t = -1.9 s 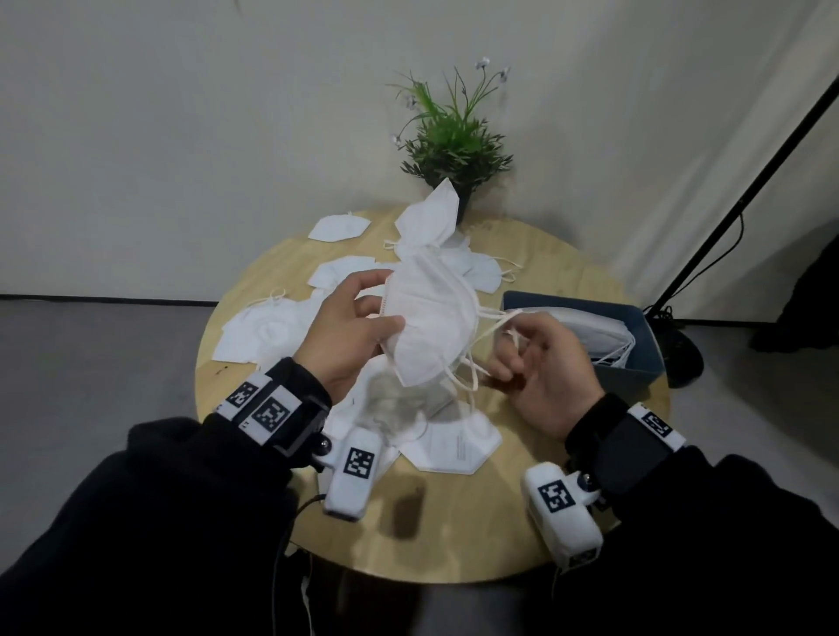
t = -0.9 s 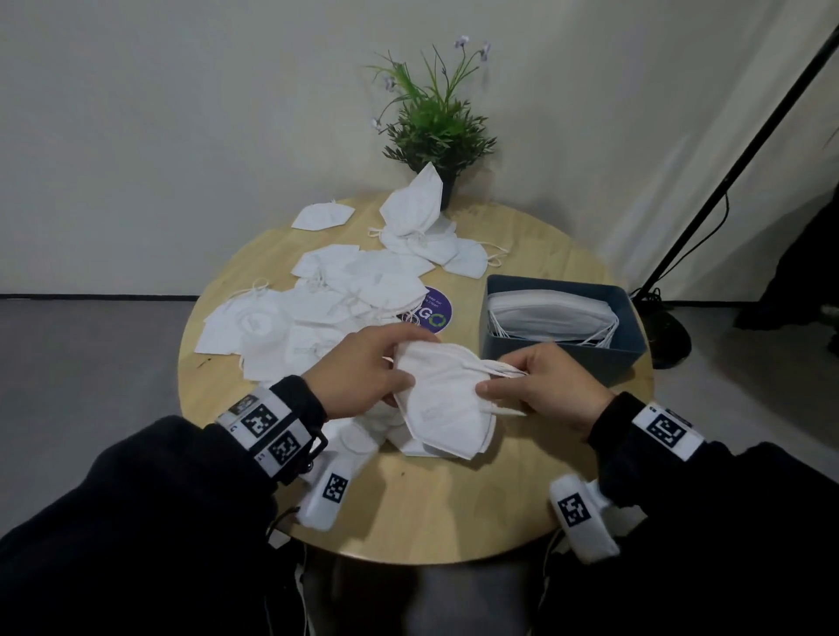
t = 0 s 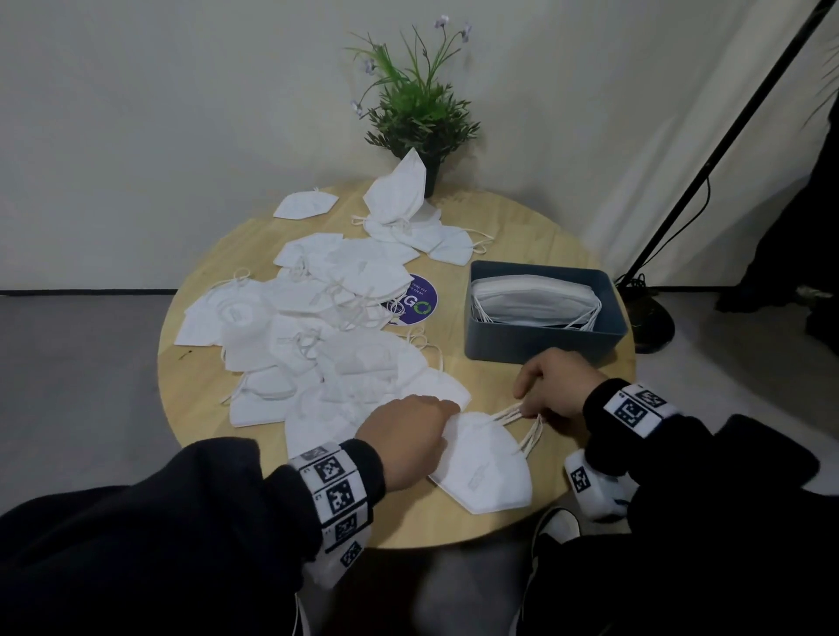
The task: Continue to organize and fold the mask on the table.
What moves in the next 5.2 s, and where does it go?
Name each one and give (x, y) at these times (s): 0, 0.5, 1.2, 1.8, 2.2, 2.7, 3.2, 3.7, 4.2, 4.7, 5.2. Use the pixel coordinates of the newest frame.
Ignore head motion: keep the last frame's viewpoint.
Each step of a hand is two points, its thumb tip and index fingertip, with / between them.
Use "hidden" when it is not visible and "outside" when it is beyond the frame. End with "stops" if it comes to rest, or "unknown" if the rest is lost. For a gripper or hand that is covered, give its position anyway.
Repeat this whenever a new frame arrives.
white folded mask: (481, 462) (450, 427) stops
white folded mask: (437, 391) (431, 388) (440, 336) (450, 340) (444, 334) (438, 326) (451, 341) (445, 335) (450, 323) (438, 305) (395, 309)
white folded mask: (328, 420) (328, 420) (328, 420) (345, 396) (369, 297) (359, 327) (380, 258) (394, 243) (386, 341) hidden hidden
left hand: (437, 438)/(452, 423) (403, 415)/(390, 403) (393, 361)/(424, 351) (350, 351)/(359, 343) (349, 284)/(348, 274) (371, 311)/(386, 285) (344, 264)/(338, 266) (345, 266)/(337, 234) (380, 335)/(384, 300) (402, 320)/(423, 289) (370, 309)/(385, 283)
right hand: (527, 421)/(521, 404) (469, 451)/(460, 416) (457, 321)/(445, 326) (472, 327)/(465, 332) (463, 310)/(454, 313) (446, 328)/(447, 306) (473, 345)/(471, 292) (464, 338)/(461, 306) (455, 328)/(461, 293) (451, 312)/(473, 286) (459, 295)/(473, 256)

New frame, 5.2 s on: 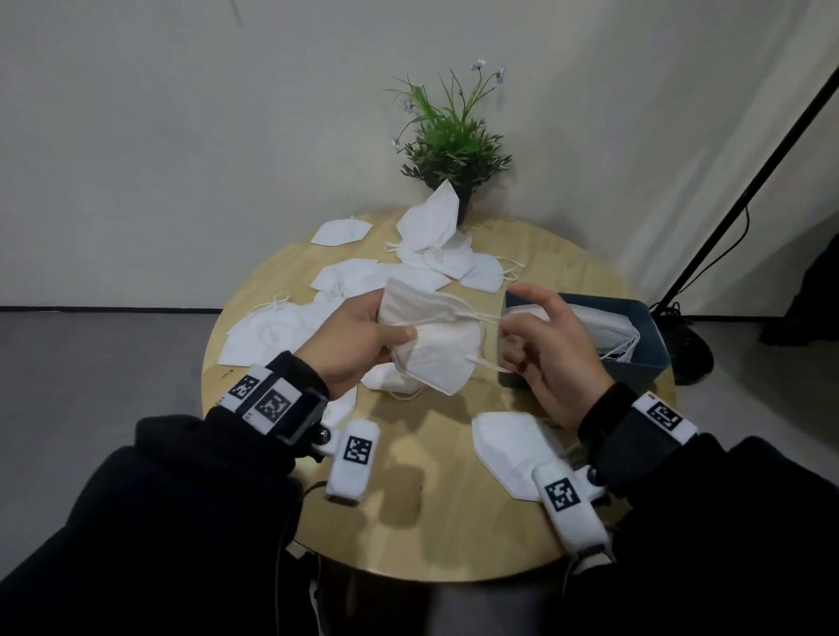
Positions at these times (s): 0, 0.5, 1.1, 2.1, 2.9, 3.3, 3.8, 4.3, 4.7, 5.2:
white folded mask: (433, 337) (425, 361) (496, 426) (504, 444) stops
white folded mask: hidden hidden hidden hidden hidden hidden (346, 368) (387, 317) (421, 354) (419, 357)
white folded mask: hidden hidden hidden hidden hidden hidden hidden hidden (329, 400) (327, 374)
left hand: (407, 336)/(422, 311) (401, 359)/(424, 304) (462, 404)/(472, 390) (457, 458)/(455, 441) (430, 423)/(427, 426) (304, 332)/(305, 334) (327, 368)/(290, 327) (368, 332)/(369, 308) (348, 320)/(338, 277) (325, 369)/(318, 353)
right hand: (496, 325)/(509, 287) (498, 340)/(512, 349) (556, 385)/(553, 380) (563, 470)/(555, 460) (573, 473)/(562, 437) (442, 386)/(440, 374) (349, 402)/(344, 384) (400, 318)/(410, 308) (424, 368)/(436, 330) (437, 370)/(438, 305)

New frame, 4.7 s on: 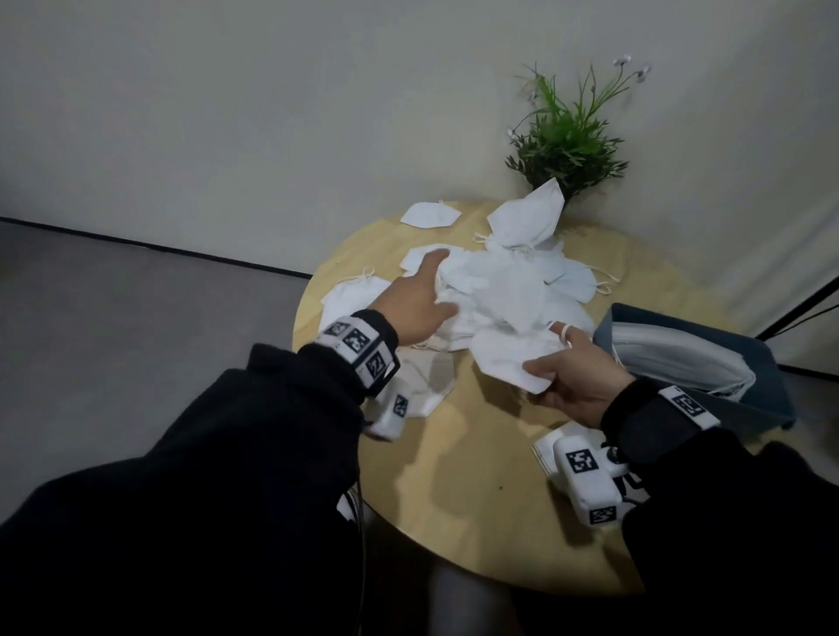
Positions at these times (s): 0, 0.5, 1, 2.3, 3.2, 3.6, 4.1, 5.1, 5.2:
white folded mask: (516, 354) (517, 357) (493, 345) (520, 313) (496, 343) (514, 355) (540, 395) (577, 456) (576, 457)
white folded mask: (422, 383) (427, 357) (433, 289) hidden hidden hidden hidden hidden hidden
left hand: (455, 307)/(448, 262) (421, 351)/(414, 333) (429, 264)/(417, 273) (520, 274)/(522, 292) (479, 349)/(524, 258) (490, 354)/(530, 308) (529, 360)/(566, 342) (563, 433)/(568, 430) (563, 433)/(561, 432)
right hand: (522, 369)/(533, 333) (541, 374)/(554, 309) (533, 339)/(533, 312) (526, 349)/(529, 334) (544, 357)/(552, 370) (562, 374)/(571, 374) (602, 378)/(606, 393) (659, 398)/(660, 391) (667, 393)/(674, 399)

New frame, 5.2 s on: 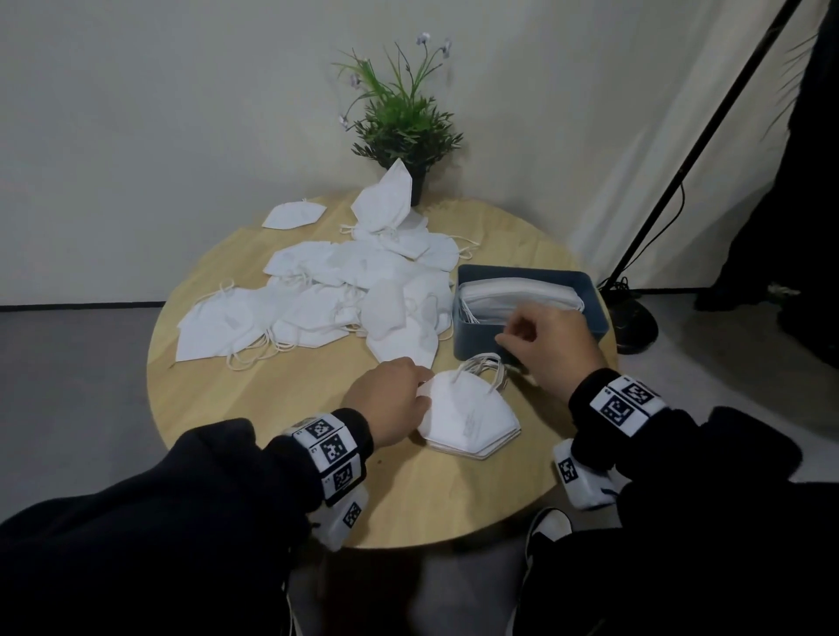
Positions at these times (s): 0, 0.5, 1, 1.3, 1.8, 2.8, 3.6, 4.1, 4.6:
white folded mask: (468, 413) (467, 416) (465, 413) (463, 413) (449, 414) stops
white folded mask: (402, 340) (402, 340) (402, 340) (402, 340) (402, 340) (395, 347) (384, 312) (383, 313) (385, 328)
white folded mask: (229, 320) (229, 320) (229, 320) (229, 320) (229, 320) (227, 317) (268, 268) (292, 259) (287, 324)
left hand: (424, 395)/(427, 394) (422, 441)/(414, 412) (415, 437)/(404, 418) (410, 429)/(398, 416) (392, 379)/(409, 372) (213, 334)/(186, 313) (246, 275)/(256, 273) (271, 234)/(270, 227) (298, 286)/(303, 287)
right hand: (502, 336)/(508, 339) (517, 445)/(506, 419) (509, 450)/(501, 419) (499, 448)/(496, 416) (508, 404)/(495, 377) (381, 361)/(418, 319) (409, 304)/(411, 299) (418, 311)/(405, 300) (399, 305)/(410, 297)

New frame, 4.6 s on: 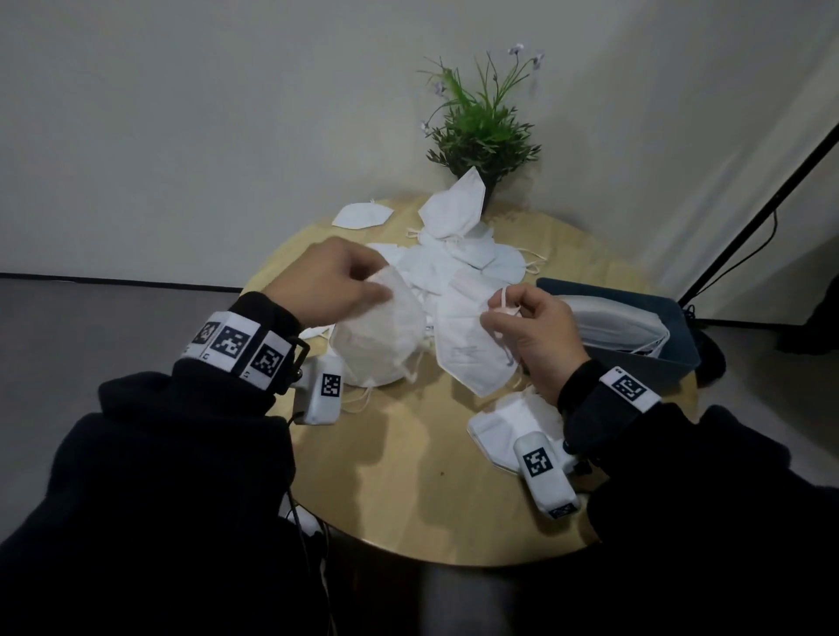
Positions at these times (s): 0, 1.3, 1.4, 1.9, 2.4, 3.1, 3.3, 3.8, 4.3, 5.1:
white folded mask: (380, 328) (419, 318) (424, 325) (427, 350) (420, 362) (448, 354) (454, 357) (516, 423) (536, 435) (528, 434)
left hand: (385, 290)/(391, 292) (387, 294)/(403, 276) (391, 302)/(409, 283) (393, 322)/(415, 307) (403, 318)/(419, 304) (419, 316)/(436, 299) (422, 326)/(436, 304) (467, 408)/(480, 387) (492, 424)/(493, 405) (484, 457)/(480, 426)
right hand: (481, 318)/(494, 311) (495, 321)/(482, 302) (463, 330)/(468, 301) (485, 321)/(498, 320) (466, 351)/(486, 353) (479, 366)/(500, 355) (486, 362)/(496, 355) (549, 348)/(552, 336) (569, 360)/(575, 350) (572, 468)/(570, 447)

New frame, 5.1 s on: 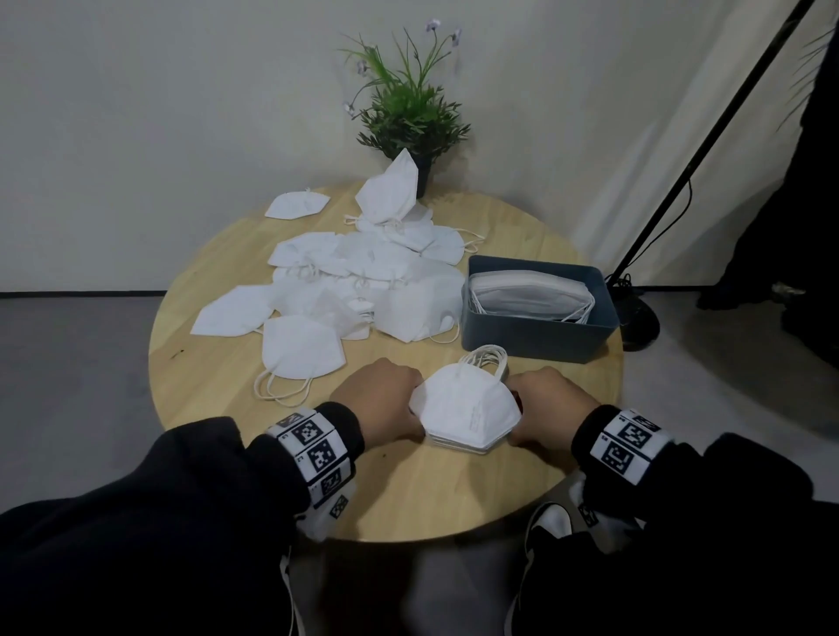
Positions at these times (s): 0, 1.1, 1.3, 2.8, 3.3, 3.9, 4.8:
white folded mask: (464, 407) (462, 407) (462, 406) (438, 406) stops
white folded mask: (303, 346) (303, 346) (303, 346) (307, 362) (360, 297) (385, 297) (367, 312)
white folded mask: (235, 311) (235, 311) (235, 311) (235, 311) (240, 317) (236, 275) (332, 314)
left hand: (424, 434)/(420, 405) (404, 425)/(396, 412) (400, 418)/(394, 411) (281, 358)/(279, 308) (241, 295)/(238, 290) (228, 273)/(218, 282) (353, 291)/(351, 286)
right hand: (508, 434)/(507, 415) (504, 429)/(506, 419) (506, 437)/(504, 418) (392, 327)/(395, 331) (381, 312)/(379, 303) (409, 307)/(411, 307) (406, 272)/(384, 290)

